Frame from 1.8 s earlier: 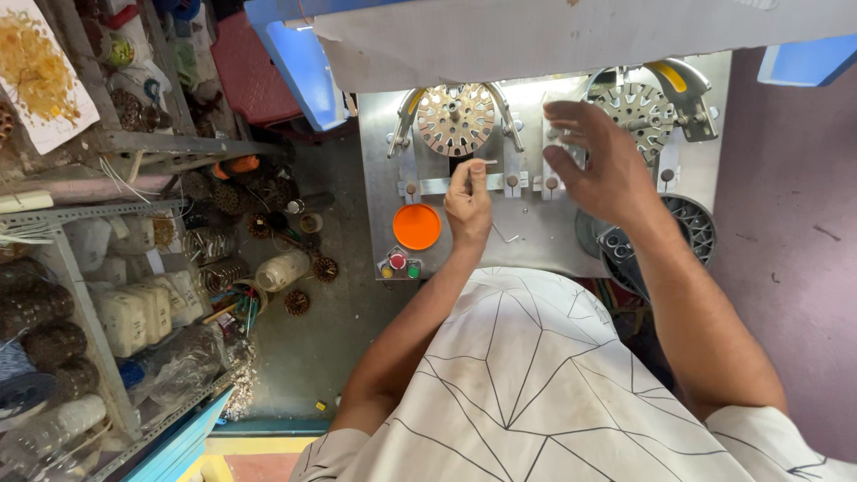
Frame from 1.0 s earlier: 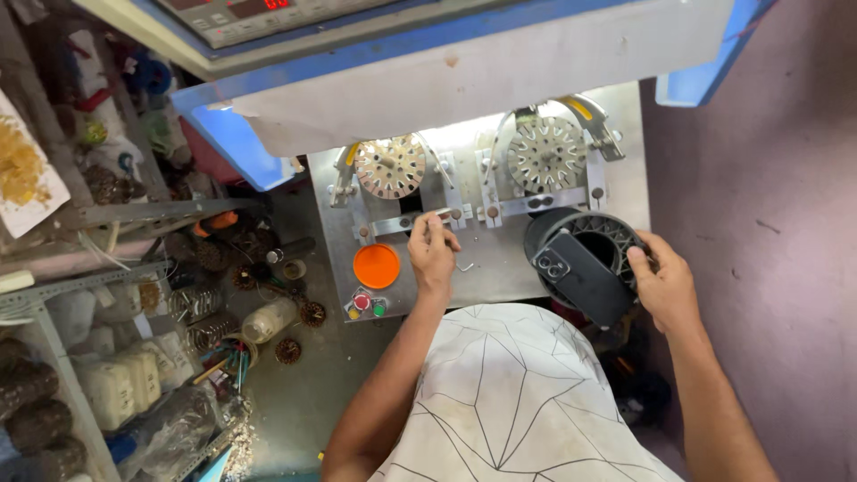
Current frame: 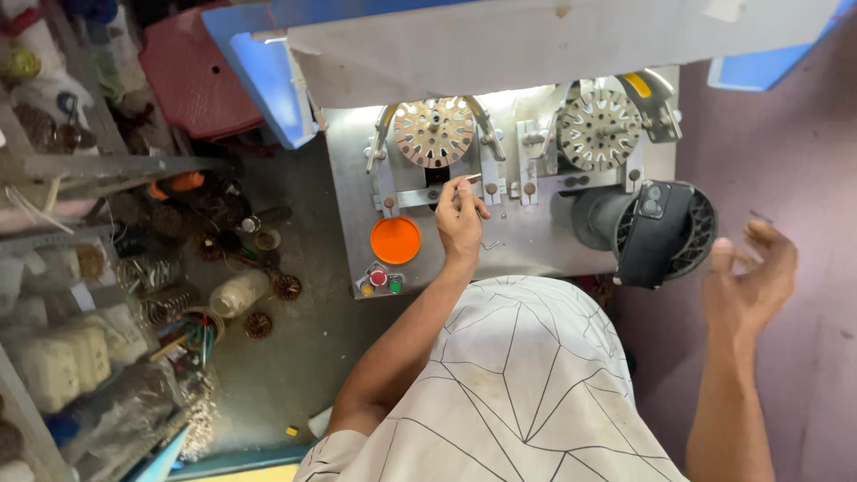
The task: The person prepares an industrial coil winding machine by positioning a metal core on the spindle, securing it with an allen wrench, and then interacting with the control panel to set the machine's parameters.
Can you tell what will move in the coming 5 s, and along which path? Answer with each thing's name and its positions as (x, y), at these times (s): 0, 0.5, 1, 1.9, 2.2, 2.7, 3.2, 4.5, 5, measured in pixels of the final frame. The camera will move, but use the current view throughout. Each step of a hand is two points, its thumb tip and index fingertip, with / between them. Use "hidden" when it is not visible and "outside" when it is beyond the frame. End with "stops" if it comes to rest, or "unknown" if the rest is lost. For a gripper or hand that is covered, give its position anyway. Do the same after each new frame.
large steel allen wrench: (461, 187) (438, 170) (438, 157) (411, 169) (440, 165) (446, 160) (445, 157) (462, 193) (462, 200)
curved metal winding guide with yellow label: (483, 125) (454, 130) (449, 123) (453, 124) (463, 119) (468, 121) (469, 117) (469, 117) (473, 125)
left hand: (465, 180)/(475, 179) (439, 163)/(439, 156) (437, 150)/(444, 154) (416, 176)/(423, 170) (442, 168)/(447, 161) (448, 160)/(459, 153) (447, 160)/(460, 162) (454, 149)/(461, 151) (453, 149)/(455, 150)
right hand: (712, 238)/(731, 225) (442, 110)/(445, 90) (422, 98)/(425, 109) (444, 101)/(428, 97) (446, 94)/(427, 89) (459, 97)/(431, 88) (461, 94)/(434, 84) (464, 97)/(432, 81) (438, 91)/(443, 83)

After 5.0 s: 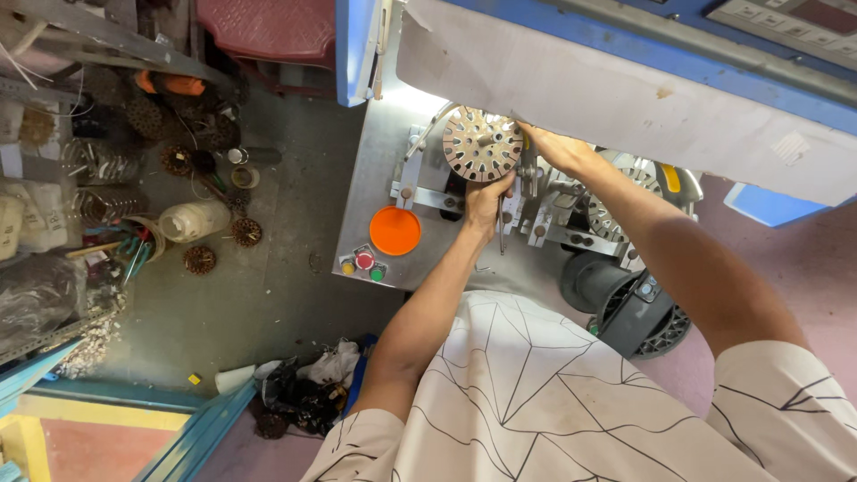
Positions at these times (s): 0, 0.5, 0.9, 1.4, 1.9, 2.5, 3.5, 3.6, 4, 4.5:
curved metal winding guide with yellow label: (529, 158) (526, 170) (528, 172) (524, 173) (523, 177) (525, 181) (523, 164) stops
right hand: (521, 117)/(523, 110) (521, 129)/(515, 126) (525, 134)/(518, 129) (529, 151)/(512, 132) (519, 136)/(519, 133) (514, 131)/(517, 128) (519, 133)/(512, 122) (524, 135)/(510, 122) (523, 145)/(520, 129) (518, 157)/(512, 131)

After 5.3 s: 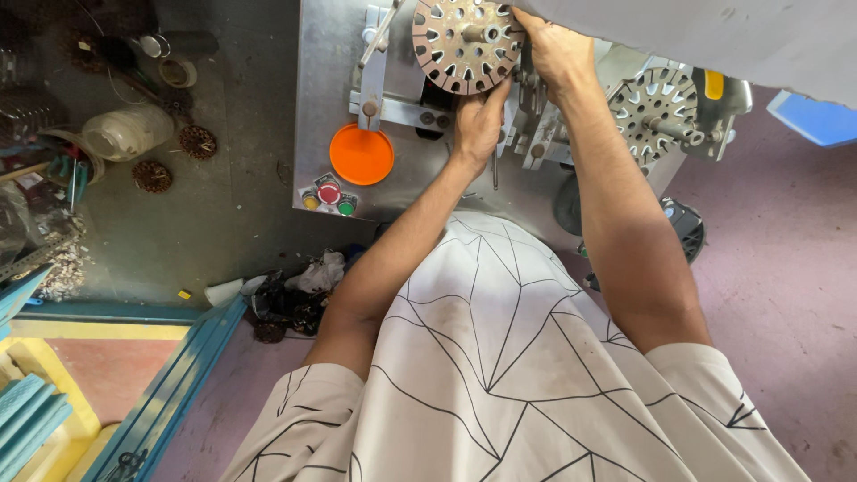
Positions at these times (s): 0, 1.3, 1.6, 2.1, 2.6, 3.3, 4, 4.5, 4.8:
right hand: (525, 23)/(516, 9) (527, 15)/(520, 21) (520, 10)/(520, 16) (526, 21)/(528, 22) (539, 31)/(525, 12) (546, 6)/(536, 1) (519, 21)/(508, 9) (534, 38)/(509, 14) (534, 42)/(509, 13)

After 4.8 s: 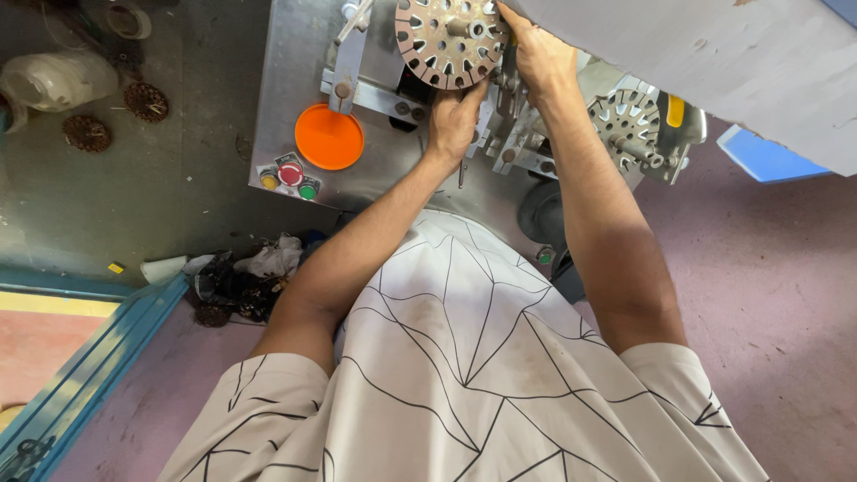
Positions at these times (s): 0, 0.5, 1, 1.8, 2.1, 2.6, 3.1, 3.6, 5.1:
large steel allen wrench: (462, 165) (458, 162) (455, 157) (457, 159) (459, 160) (462, 159) (459, 160) (480, 158) hidden
curved metal winding guide with yellow label: (510, 70) (503, 72) (507, 73) (506, 74) (504, 80) (506, 74) (506, 62) (518, 51) (528, 88)
left hand: (484, 81)/(484, 103) (478, 79)/(480, 95) (480, 81)/(484, 91) (475, 82)/(477, 93) (476, 83)/(476, 99) (479, 87)/(482, 101) (474, 73)/(477, 93) (490, 72)/(499, 98) (506, 81)/(507, 72)
right hand: (525, 39)/(505, 4) (522, 31)/(497, 5) (520, 32)/outside (504, 22)/(503, 8) (515, 37)/(494, 8) (517, 32)/(494, 4) outside outside (529, 44)/(527, 34)

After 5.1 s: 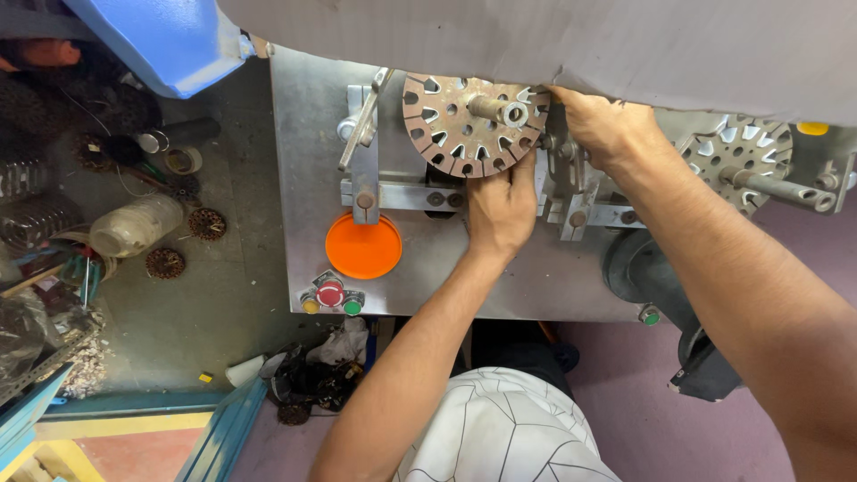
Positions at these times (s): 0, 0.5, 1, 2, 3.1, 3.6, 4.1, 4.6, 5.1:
large steel allen wrench: hidden (498, 249) (535, 253) (523, 252) (510, 223) (520, 230) (525, 227) (526, 222) (521, 238)
curved metal winding guide with yellow label: (562, 134) (553, 139) (560, 176) (557, 125) (561, 129) (558, 129) (551, 124) (563, 112) (556, 125)
left hand: (528, 146)/(528, 131) (518, 152)/(519, 146) (501, 188)/(527, 226) (517, 155)/(524, 208) (498, 221)/(534, 251) (515, 188)/(535, 239) (519, 179)/(540, 226) (513, 177)/(538, 199) (569, 255)/(554, 165)
right hand: (549, 85)/(544, 72) (545, 81)/(545, 70) (544, 100)/(545, 83) (526, 60)/(528, 40) (542, 63)/(542, 55) (527, 71)/(531, 49) (521, 63)/(531, 33) (536, 50)/(530, 39) (538, 68)/(537, 52)

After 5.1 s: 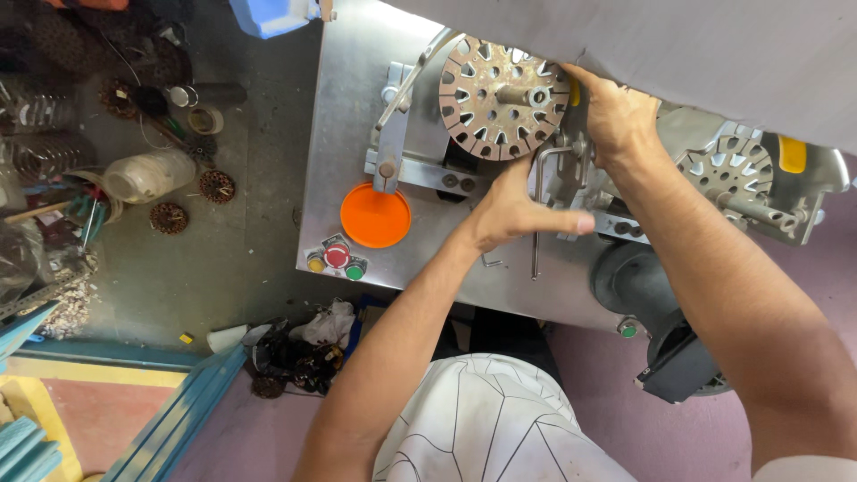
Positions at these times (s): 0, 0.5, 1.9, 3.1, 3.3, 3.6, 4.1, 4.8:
large steel allen wrench: (537, 208) (522, 210) (545, 237) (523, 200) (521, 201) (516, 200) (497, 200) (526, 220)
curved metal winding guide with yellow label: (578, 123) (553, 148) (578, 154) stops
left hand: (578, 221)/(575, 150) (547, 231)/(541, 159) (501, 145)/(529, 139) (503, 139)/(525, 140) (502, 137)/(524, 138) (500, 139)/(525, 141) (483, 139)/(511, 143) (499, 144)/(520, 143)
right hand: (573, 64)/(573, 54) (554, 89)/(550, 89) (532, 287)/(536, 279) (518, 211)/(521, 214) (516, 214)/(519, 218) (512, 213)/(515, 221) (492, 213)/(496, 215) (524, 230)/(521, 224)

